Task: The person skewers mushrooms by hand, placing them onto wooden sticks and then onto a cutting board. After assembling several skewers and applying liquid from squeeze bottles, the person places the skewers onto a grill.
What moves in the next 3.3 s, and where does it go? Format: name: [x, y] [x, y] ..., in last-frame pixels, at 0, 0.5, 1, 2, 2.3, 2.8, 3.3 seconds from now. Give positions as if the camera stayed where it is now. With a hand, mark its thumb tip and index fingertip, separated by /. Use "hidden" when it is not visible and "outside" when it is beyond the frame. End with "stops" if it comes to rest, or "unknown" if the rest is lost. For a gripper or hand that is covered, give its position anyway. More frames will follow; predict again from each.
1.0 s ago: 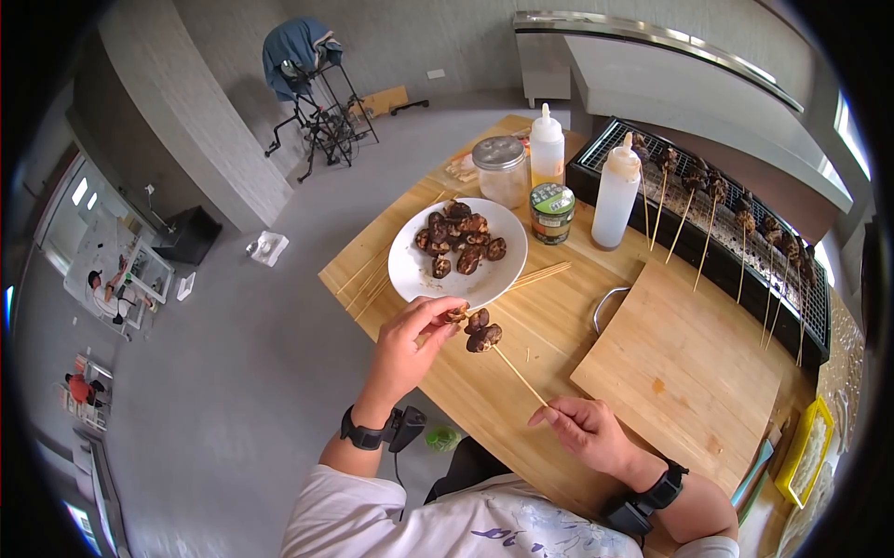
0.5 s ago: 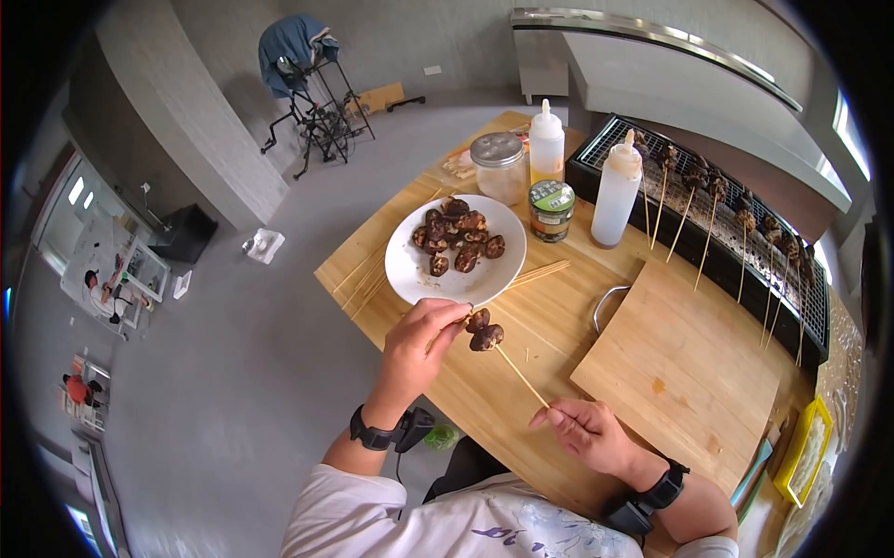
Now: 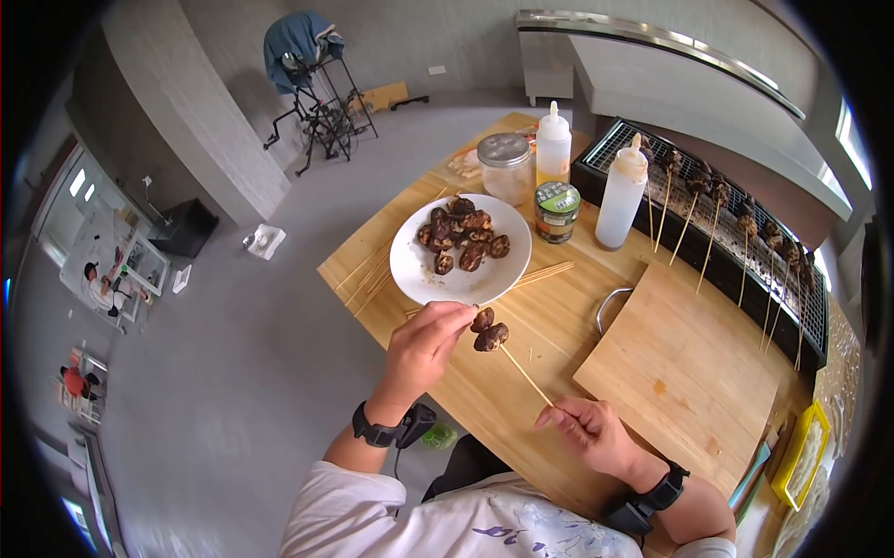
wooden skewer with mushrooms: [500, 346] [500, 347] [515, 321] [693, 332] [694, 332] [699, 333] [742, 363]
brown mushroom: [474, 306] [478, 297] [481, 287] hidden hidden hidden hidden
left hand: [461, 325]/[473, 307] [461, 325]/[475, 306] [463, 312]/[457, 268] [470, 338]/[476, 329] [471, 340]/[476, 331] stops
right hand: [554, 418]/[544, 426] [551, 417]/[539, 428] [565, 400]/[547, 416] [721, 398]/[716, 399] [723, 396]/[724, 396] [743, 396]/[743, 394] [759, 438]/[759, 434]

